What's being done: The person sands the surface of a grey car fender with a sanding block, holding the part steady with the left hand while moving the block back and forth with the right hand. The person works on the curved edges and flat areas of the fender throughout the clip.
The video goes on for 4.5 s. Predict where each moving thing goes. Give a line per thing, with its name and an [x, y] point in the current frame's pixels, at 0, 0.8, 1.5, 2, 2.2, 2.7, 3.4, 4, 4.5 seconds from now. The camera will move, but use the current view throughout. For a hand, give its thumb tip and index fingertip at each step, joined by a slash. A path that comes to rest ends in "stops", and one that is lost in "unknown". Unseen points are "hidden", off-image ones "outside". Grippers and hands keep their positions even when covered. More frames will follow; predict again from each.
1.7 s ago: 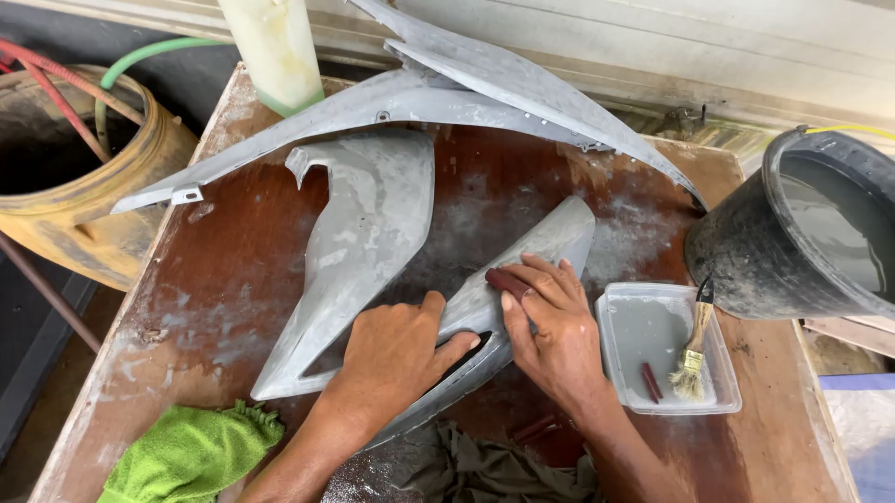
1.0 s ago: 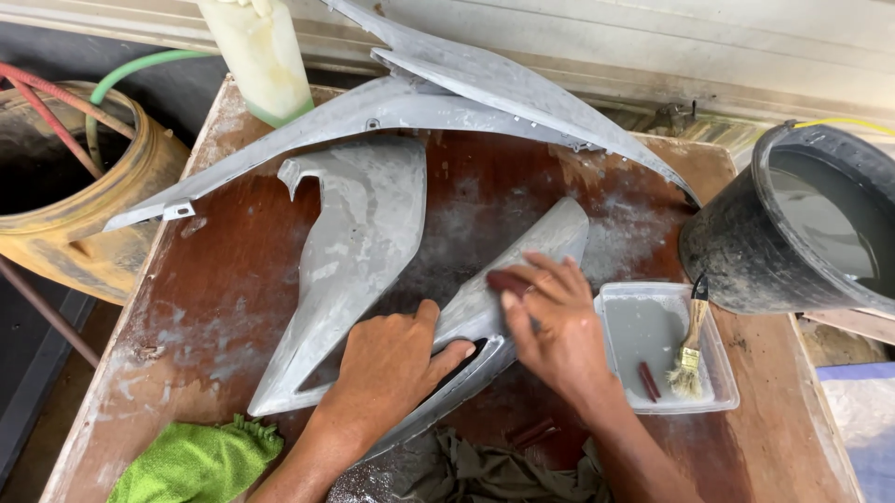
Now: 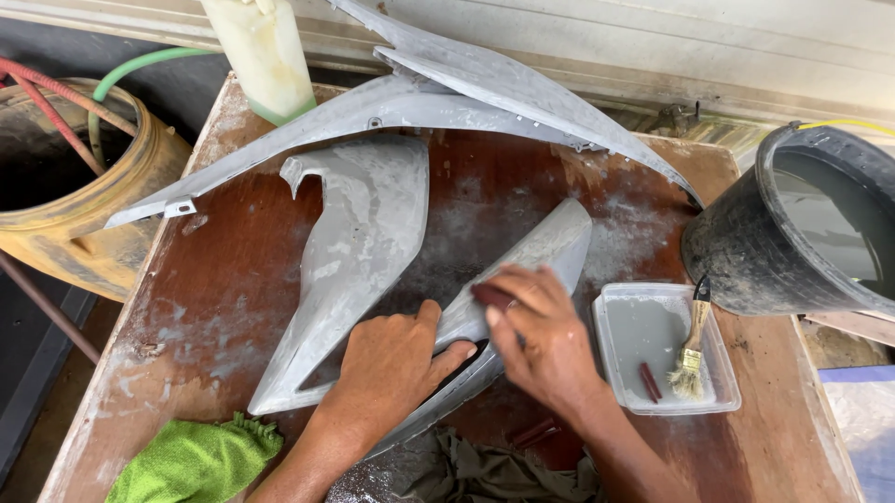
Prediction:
dark red sanding block: [491, 295] [508, 260] [475, 266] [461, 282] [461, 282] [463, 300] [470, 312] [490, 306] [485, 316]
right hand: [491, 307]/[481, 306] [510, 271]/[503, 270] [483, 273]/[489, 280] [469, 295]/[464, 295] [471, 296]/[470, 302] [471, 318]/[455, 304] [475, 330]/[461, 317] [490, 320]/[478, 315] [483, 336]/[471, 316]

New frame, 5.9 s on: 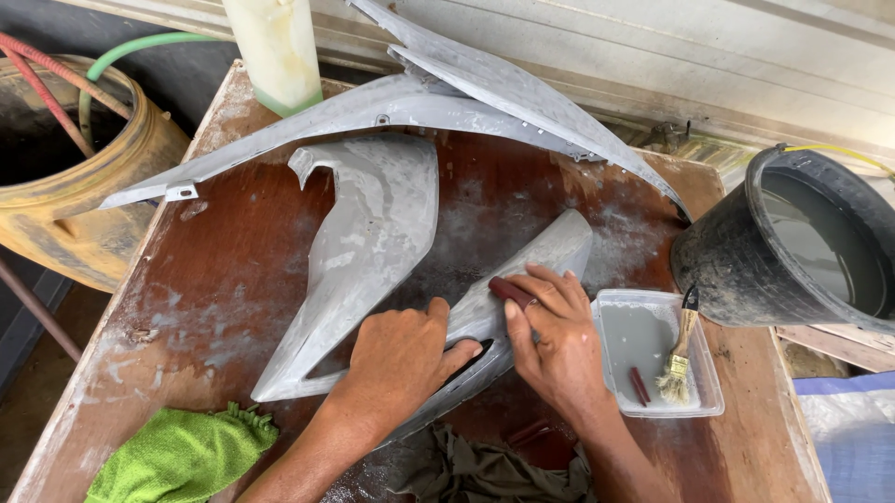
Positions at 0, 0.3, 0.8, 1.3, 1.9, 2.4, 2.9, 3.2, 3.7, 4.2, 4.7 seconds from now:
dark red sanding block: [510, 292] [486, 311] [500, 287] [490, 293] [485, 289] [499, 270] [488, 273] [510, 260] [509, 283] [501, 306] [492, 316]
right hand: [508, 310]/[496, 300] [485, 322]/[471, 319] [498, 299]/[487, 302] [490, 311]/[478, 307] [488, 302]/[477, 305] [503, 284]/[492, 277] [494, 289]/[490, 295] [511, 274]/[503, 266] [504, 295]/[492, 309] [498, 326]/[486, 310] [489, 336]/[479, 315]

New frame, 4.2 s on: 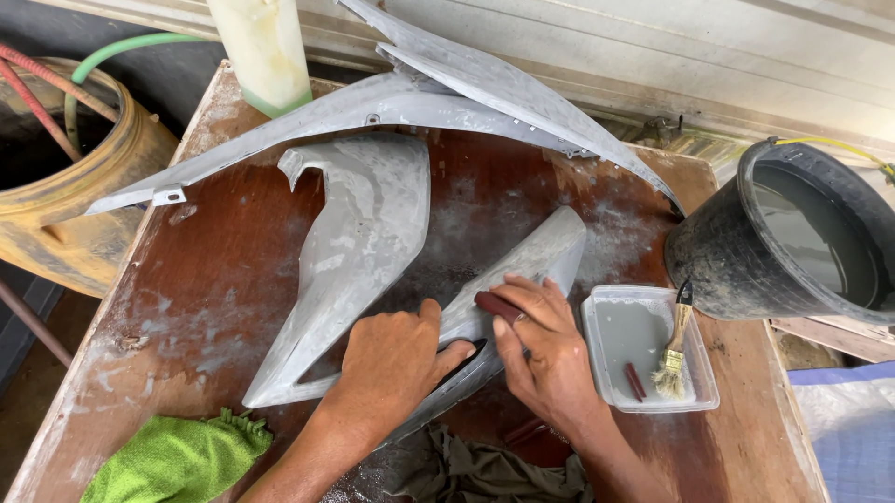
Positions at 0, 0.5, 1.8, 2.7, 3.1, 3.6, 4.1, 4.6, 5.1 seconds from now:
dark red sanding block: [496, 306] [488, 317] [496, 316] [527, 290] [513, 303] [533, 284] [526, 277] [490, 300] [494, 296]
grey V-shaped fender panel: [461, 317] [457, 320] [460, 313] [478, 303] [475, 304] [477, 300] [474, 303] [457, 313] [460, 314]
right hand: [495, 326]/[482, 310] [485, 337]/[475, 315] [494, 330]/[482, 307] [519, 304]/[517, 280] [507, 313]/[499, 291] [527, 300]/[518, 283] [523, 289]/[510, 284] [487, 317]/[478, 310] [494, 310]/[490, 328]

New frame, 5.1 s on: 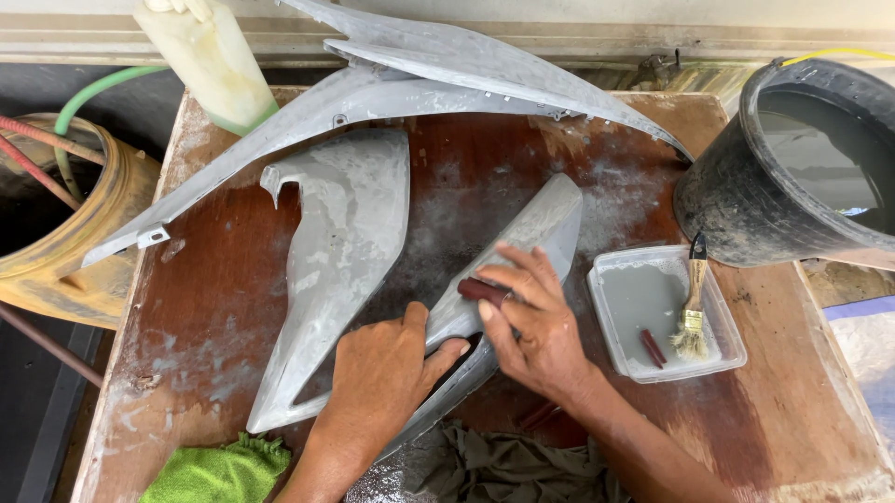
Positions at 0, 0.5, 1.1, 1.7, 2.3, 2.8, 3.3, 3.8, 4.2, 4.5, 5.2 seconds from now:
dark red sanding block: [481, 292] [488, 279] [477, 294] [461, 313] [464, 304] [449, 304] [463, 280] [479, 260] [488, 275] [467, 302] [519, 240]
grey V-shaped fender panel: [452, 314] [456, 312] [451, 317] [442, 329] [445, 325] [441, 327] [450, 319] [453, 314] [454, 312] [445, 320] [479, 285]
left hand: [461, 341]/[409, 343] [463, 341]/[411, 342] [464, 342]/[410, 334] [459, 342]/[411, 338] [460, 344]/[409, 309] [459, 344]/[411, 316] [463, 345]/[412, 316] [462, 344]/[414, 317] [463, 341]/[414, 319] [459, 343]/[412, 314] [456, 331]/[442, 282]
right hand: [483, 306]/[483, 324] [489, 290]/[481, 293] [474, 306]/[461, 306] [464, 324]/[454, 322] [464, 317]/[452, 316] [456, 324]/[442, 315] [469, 295]/[460, 295] [484, 274]/[478, 272] [488, 286]/[482, 305] [470, 321]/[453, 304] [517, 257]/[502, 246]

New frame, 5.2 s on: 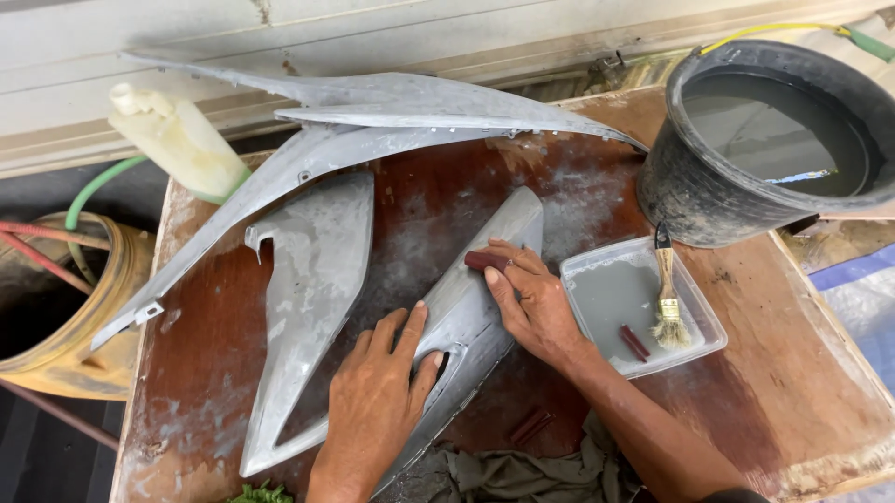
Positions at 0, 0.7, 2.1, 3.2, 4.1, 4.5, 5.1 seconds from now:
dark red sanding block: [485, 261] [492, 260] [484, 279] [461, 310] [474, 296] [499, 282] hidden
grey V-shaped fender panel: [453, 309] [453, 305] [442, 326] [437, 335] [448, 328] [467, 317] [433, 322]
left hand: [436, 356]/[417, 311] [443, 344]/[424, 309] [442, 370]/[388, 322] [446, 357]/[406, 312] [453, 359]/[410, 309] [477, 373]/[450, 312] [613, 363]/[598, 328]
right hand: [485, 278]/[472, 269] [491, 279]/[477, 268] [486, 298]/[476, 286] [469, 330]/[453, 320] [477, 313]/[462, 304] [499, 303]/[484, 284] [612, 316]/[615, 313]

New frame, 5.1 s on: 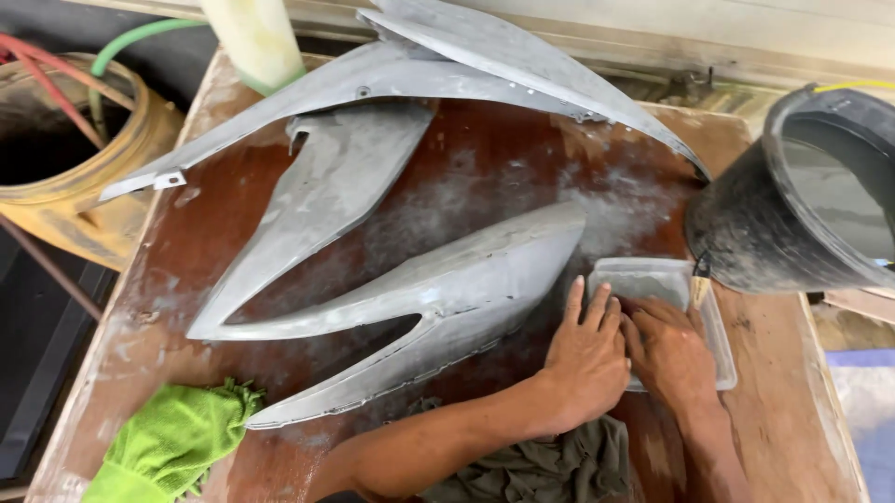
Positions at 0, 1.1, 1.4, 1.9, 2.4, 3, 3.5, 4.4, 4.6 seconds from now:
dark red sanding block: hidden [498, 260] [527, 249] [525, 266] [515, 270] [520, 263] [529, 264] [496, 267] [520, 243]
grey V-shaped fender panel: [450, 284] [455, 282] [469, 284] [463, 298] [459, 302] [460, 303] [462, 302] [460, 308] [470, 305]
left hand: [618, 368]/[610, 332] [462, 297]/[425, 247] [473, 316]/[431, 282] [472, 334]/[425, 297] [471, 327]/[426, 295] [475, 332]/[426, 298] [471, 332]/[425, 299] [475, 338]/[427, 302] [476, 339]/[429, 303]
right hand: [628, 325]/[630, 322] [493, 288]/[487, 259] [521, 272]/[516, 245] [521, 281]/[513, 269] [516, 290]/[503, 267] [519, 282]/[509, 266] [525, 280]/[515, 265] [499, 290]/[482, 266] [524, 255]/[512, 245]

